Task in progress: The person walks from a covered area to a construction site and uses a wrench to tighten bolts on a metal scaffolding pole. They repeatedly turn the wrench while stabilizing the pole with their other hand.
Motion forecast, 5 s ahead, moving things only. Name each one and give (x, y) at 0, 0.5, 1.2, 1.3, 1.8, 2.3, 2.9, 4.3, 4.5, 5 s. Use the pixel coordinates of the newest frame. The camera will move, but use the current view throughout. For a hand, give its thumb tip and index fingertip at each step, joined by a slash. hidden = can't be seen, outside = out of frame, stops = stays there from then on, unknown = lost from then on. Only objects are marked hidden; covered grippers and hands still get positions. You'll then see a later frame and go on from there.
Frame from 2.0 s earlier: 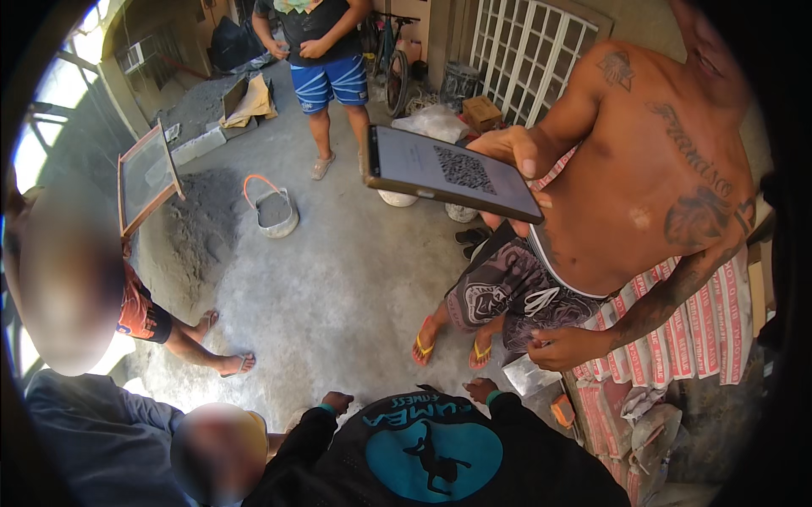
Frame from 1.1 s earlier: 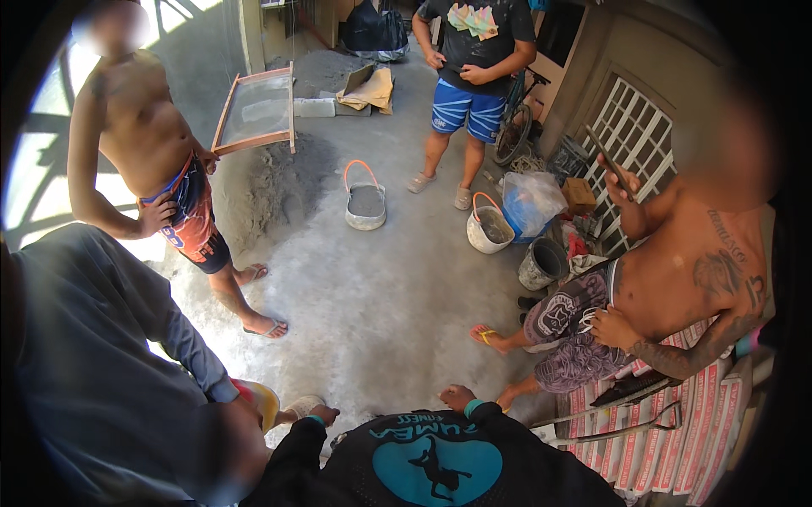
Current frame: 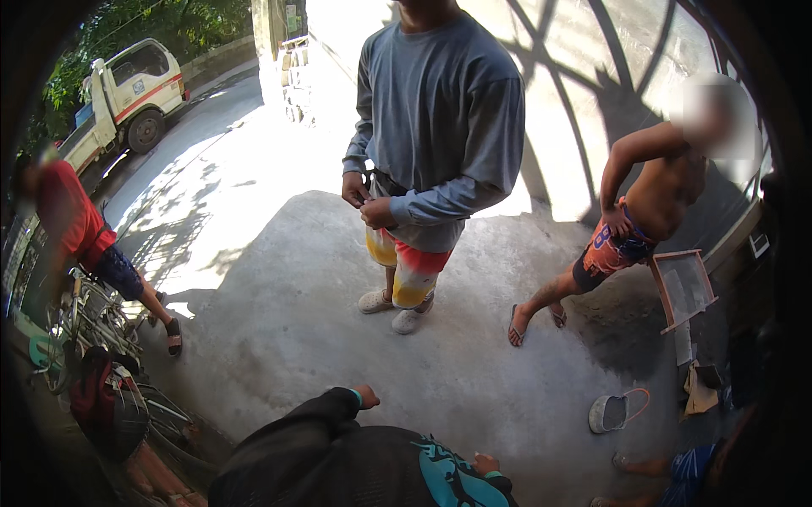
left hand: (376, 403)/(371, 402) (272, 347)/(271, 349) (273, 369)/(274, 370) (255, 344)/(256, 347) (234, 289)/(237, 291) (180, 289)/(181, 293) (170, 233)/(172, 238) (187, 131)/(188, 136) (167, 163)/(169, 168) (160, 197)/(164, 202)
right hand: (479, 452)/(475, 455) (366, 366)/(370, 363) (346, 282)/(345, 281) (315, 258)/(319, 260) (282, 252)/(287, 252) (249, 238)/(256, 240) (203, 174)/(209, 176) (209, 130)/(212, 132) (185, 143)/(188, 145) (173, 173)/(174, 174)

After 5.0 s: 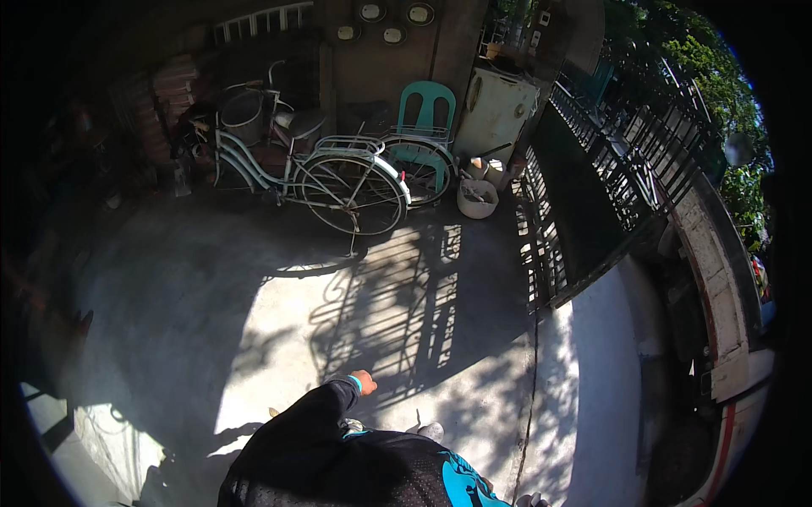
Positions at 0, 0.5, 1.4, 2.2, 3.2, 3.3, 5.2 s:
left hand: (374, 387)/(366, 386) (370, 372)/(364, 377) (435, 338)/(431, 338) (493, 486)/(492, 483) outside outside (276, 258)/(275, 257)
right hand: (463, 468)/(463, 469) (502, 389)/(498, 395) (369, 450)/(361, 455) outside outside outside (346, 251)/(351, 253)

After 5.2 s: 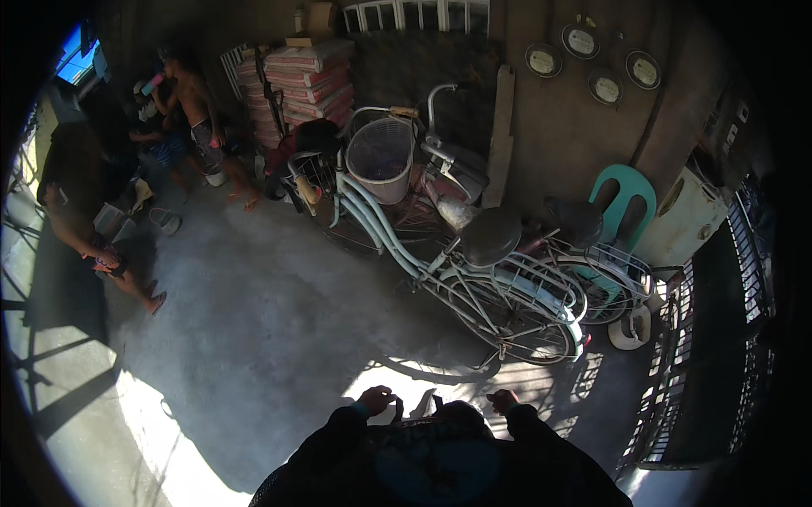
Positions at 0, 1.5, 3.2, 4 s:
left hand: (395, 401)/(393, 395) (388, 167)/(389, 168) outside unknown
right hand: (483, 402)/(487, 403) (466, 358)/(464, 367) unknown

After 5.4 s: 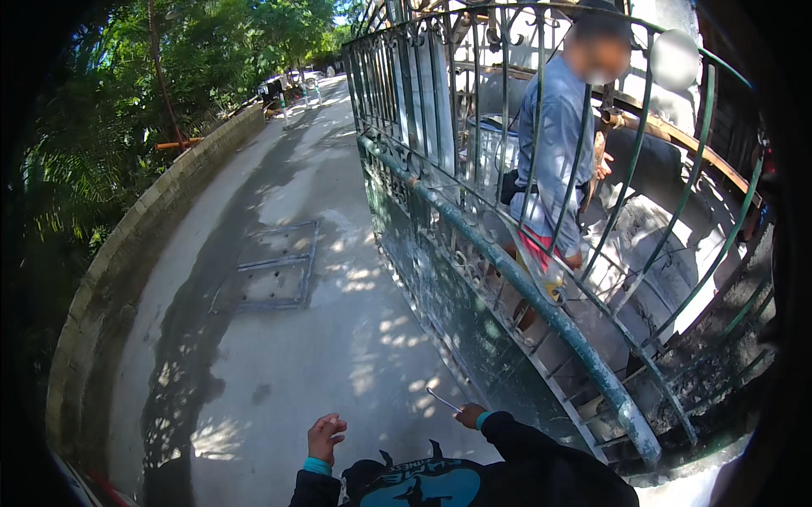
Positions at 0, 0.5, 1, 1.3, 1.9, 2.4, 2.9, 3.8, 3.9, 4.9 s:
silver metal wrench: (444, 401) (397, 309) (366, 248) (357, 208) (368, 169) (374, 148) hidden hidden hidden hidden
left hand: (332, 420)/(336, 418) (295, 358)/(295, 362) (302, 259)/(300, 264) (303, 246)/(302, 250) (313, 180)/(313, 184) (328, 168)/(327, 171) (345, 129)/(345, 131) (357, 113)/(356, 115) (360, 105)/(360, 107) (368, 100)/(367, 101)
right hand: (455, 418)/(460, 418) (423, 366)/(432, 374) (365, 253)/(373, 262) (356, 213)/(359, 219) (367, 204)/(370, 210) (372, 150)/(374, 155) (377, 152)/(379, 155) (384, 123)/(385, 125) (385, 123)/(386, 125) (384, 114)/(384, 116)

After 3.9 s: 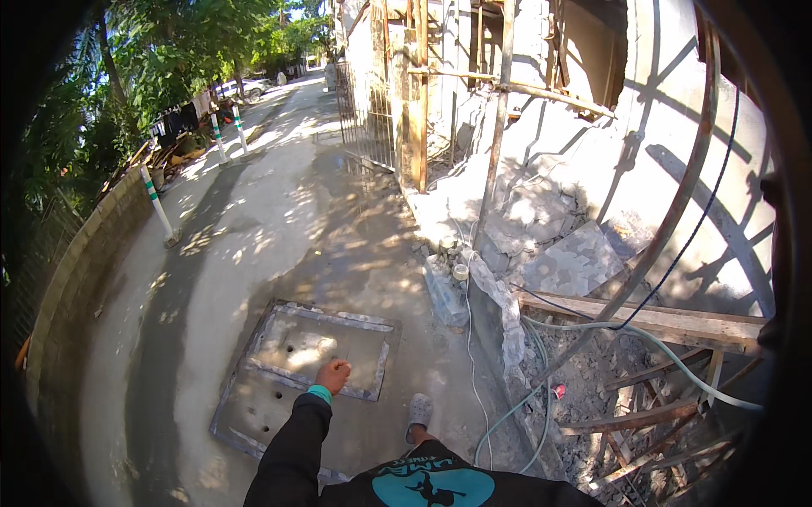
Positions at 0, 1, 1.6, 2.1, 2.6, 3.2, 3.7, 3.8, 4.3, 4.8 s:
silver metal wrench: hidden hidden (469, 162) (518, 89) (524, 79) (493, 98) (496, 100) stops
left hand: (350, 370)/(349, 371) (348, 207)/(348, 211) (443, 174)/(444, 180) (507, 122)/(512, 125) (532, 105)/(540, 102) stops
right hand: (489, 484)/(492, 490) (426, 312)/(427, 319) (463, 165)/(463, 172) (507, 91)/(508, 96) (511, 75)/(515, 83) (491, 94)/(492, 100) (500, 100)/(505, 106) (504, 100)/(510, 106) (513, 111)/(513, 112) (515, 108)/(519, 110)

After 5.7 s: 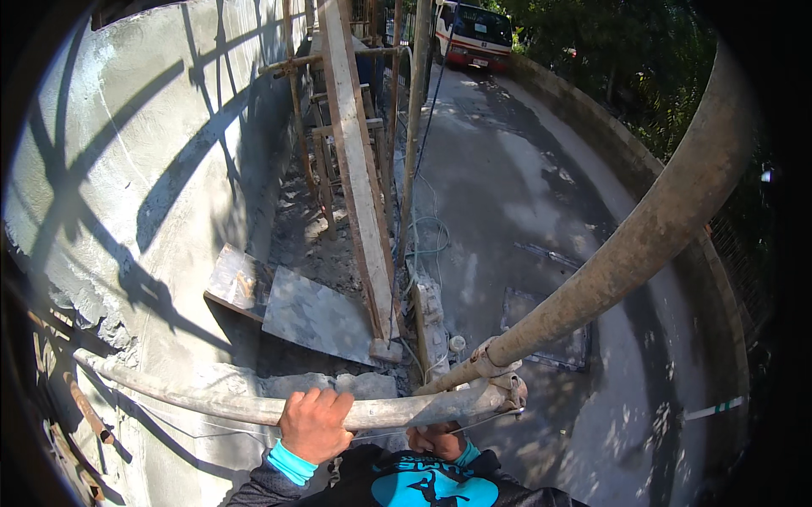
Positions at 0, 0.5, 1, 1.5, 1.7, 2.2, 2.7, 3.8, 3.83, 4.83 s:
silver metal wrench: (480, 423) (475, 427) (469, 429) (485, 424) (493, 422) (540, 407) (555, 405) (490, 412) (488, 414) (533, 387)
right hand: (418, 424)/(406, 427) (416, 436)/(405, 432) (422, 439)/(416, 447) (482, 417)/(454, 450) (494, 413)/(470, 446) (547, 408)/(566, 416) (609, 388)/(588, 397) (431, 442)/(432, 441) (434, 442)/(440, 441) (548, 376)/(559, 381)

